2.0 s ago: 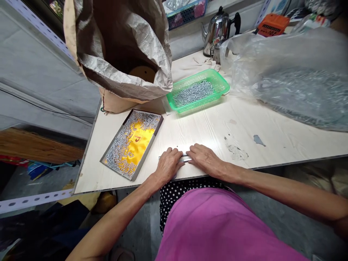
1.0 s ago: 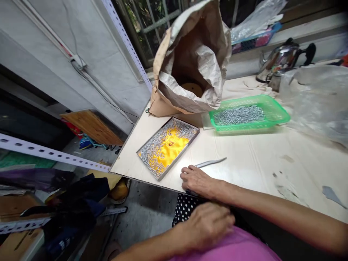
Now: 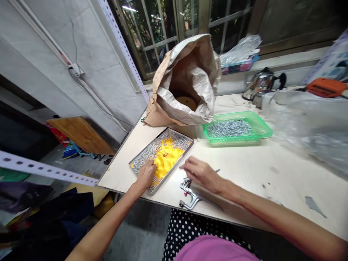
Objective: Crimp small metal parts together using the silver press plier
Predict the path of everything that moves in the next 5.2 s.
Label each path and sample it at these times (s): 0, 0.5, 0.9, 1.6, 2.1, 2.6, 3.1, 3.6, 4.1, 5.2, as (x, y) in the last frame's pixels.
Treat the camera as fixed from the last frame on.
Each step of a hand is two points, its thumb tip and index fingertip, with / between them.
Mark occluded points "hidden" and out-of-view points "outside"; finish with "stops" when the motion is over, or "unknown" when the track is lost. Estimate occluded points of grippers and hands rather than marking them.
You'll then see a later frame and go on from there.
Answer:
silver press plier: (191, 194) (191, 194) (196, 191) (196, 192) (195, 192) (195, 192) (194, 192) (195, 191) (196, 190) (208, 185)
left hand: (156, 168)/(156, 172) (186, 191)/(184, 194) (194, 194)/(187, 198) (190, 197)/(184, 200) (192, 198)/(183, 200) (192, 197)/(184, 199) (191, 199)/(185, 200) (193, 199)/(185, 200) (189, 197)/(184, 200) (212, 189)/(208, 184)
right hand: (188, 168)/(182, 169) (215, 175)/(212, 172) (217, 203)/(212, 201) (217, 202)/(216, 206) (218, 204)/(216, 207) (217, 172)/(210, 168) (212, 168)/(211, 172) (211, 201)/(207, 171) (212, 197)/(210, 182) (216, 185)/(217, 184)

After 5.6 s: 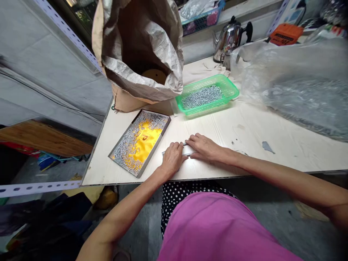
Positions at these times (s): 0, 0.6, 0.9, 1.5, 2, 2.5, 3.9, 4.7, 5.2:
silver press plier: (185, 153) (173, 160) (177, 148) (176, 162) (175, 160) (175, 161) (177, 164) (181, 164) (187, 159)
left hand: (186, 157)/(184, 148) (205, 175)/(199, 161) (210, 203)/(207, 192) (136, 152)/(135, 154) (143, 152)/(145, 153) (167, 165)/(166, 169) (174, 172)/(167, 178) (184, 167)/(184, 151) (188, 166)/(186, 158)
right hand: (190, 155)/(189, 146) (180, 142)/(180, 143) (167, 170)/(170, 170) (177, 104)/(174, 104) (183, 163)/(182, 164) (189, 161)/(185, 165) (187, 167)/(178, 145) (189, 167)/(179, 147) (193, 165)/(194, 158)

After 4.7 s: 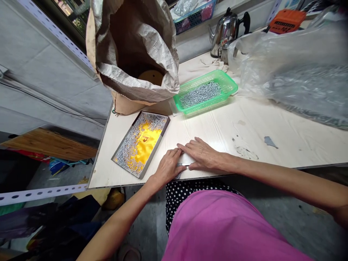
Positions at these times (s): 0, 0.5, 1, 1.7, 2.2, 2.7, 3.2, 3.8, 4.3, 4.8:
silver press plier: (182, 163) (188, 158) (187, 158) (171, 163) (171, 169) (171, 168) (173, 165) (171, 167) (171, 167) (174, 164)
left hand: (185, 167)/(184, 150) (189, 165)/(186, 157) (187, 165)/(186, 157) (203, 187)/(197, 165) (179, 188)/(181, 184) (136, 155)/(136, 155) (140, 156)/(141, 157) (154, 157)/(153, 157) (132, 155)/(131, 155) (167, 168)/(165, 171)
right hand: (190, 166)/(179, 147) (194, 164)/(194, 157) (190, 164)/(191, 157) (176, 154)/(176, 154) (160, 160)/(162, 162) (176, 125)/(175, 122) (183, 164)/(182, 165) (152, 154)/(155, 156) (128, 139)/(128, 138) (184, 168)/(181, 162)

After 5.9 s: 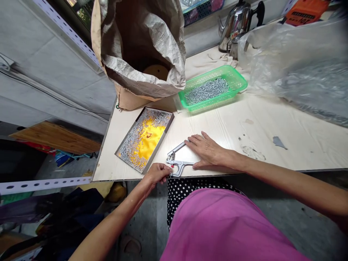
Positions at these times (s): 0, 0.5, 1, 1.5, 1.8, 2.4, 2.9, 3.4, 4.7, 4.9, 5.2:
silver press plier: (180, 162) (179, 161) (189, 158) (188, 154) (186, 151) (172, 163) (173, 148) (171, 164) (178, 160) stops
left hand: (176, 170)/(171, 173) (175, 168)/(172, 168) (192, 167)/(190, 148) (190, 158)/(184, 157) (192, 161)/(186, 148) (210, 183)/(200, 161) (205, 197)/(205, 188) (137, 144)/(138, 147) (172, 166)/(170, 169) (173, 167)/(171, 171) (173, 169)/(171, 173)
right hand: (192, 166)/(184, 144) (192, 162)/(183, 149) (197, 166)/(193, 150) (192, 154)/(193, 157) (192, 153)/(189, 144) (174, 159)/(174, 158) (159, 166)/(161, 167) (182, 108)/(180, 103) (194, 161)/(190, 166) stops

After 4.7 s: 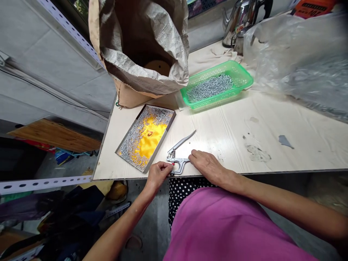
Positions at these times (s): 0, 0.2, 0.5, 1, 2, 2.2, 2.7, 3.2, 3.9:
silver press plier: (181, 159) (181, 160) (181, 160) (181, 160) (191, 155) (193, 154) (194, 154) (177, 160) (176, 150)
left hand: (175, 165)/(173, 169) (175, 166)/(173, 170) (175, 168)/(173, 172) (174, 167)/(172, 171) (194, 164)/(191, 148) (195, 162)/(191, 155) (195, 161)/(191, 156) (214, 186)/(209, 165) (211, 196)/(209, 176)
right hand: (197, 161)/(193, 165) (198, 161)/(193, 164) (196, 162)/(192, 164) (191, 162)/(183, 142) (200, 163)/(196, 148) (200, 159)/(198, 154) (199, 158)/(198, 156) (193, 139)/(194, 139) (164, 171)/(165, 172)

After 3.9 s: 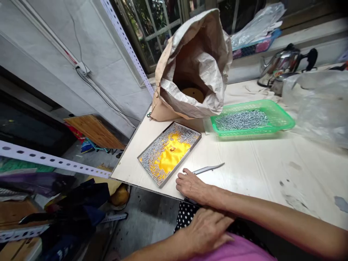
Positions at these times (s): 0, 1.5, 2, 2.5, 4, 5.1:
silver press plier: (199, 173) (205, 187) (206, 185) (207, 185) (206, 186) (218, 185)
left hand: (234, 244)/(234, 216) (160, 156)/(161, 158) (194, 186)/(191, 187) (201, 188)/(196, 191) (197, 192)/(193, 196) (219, 194)/(220, 179)
right hand: (182, 191)/(183, 192) (218, 191)/(216, 193) (222, 193)/(220, 195) (224, 193)/(221, 195) (222, 197)/(214, 166) (227, 195)/(225, 181)

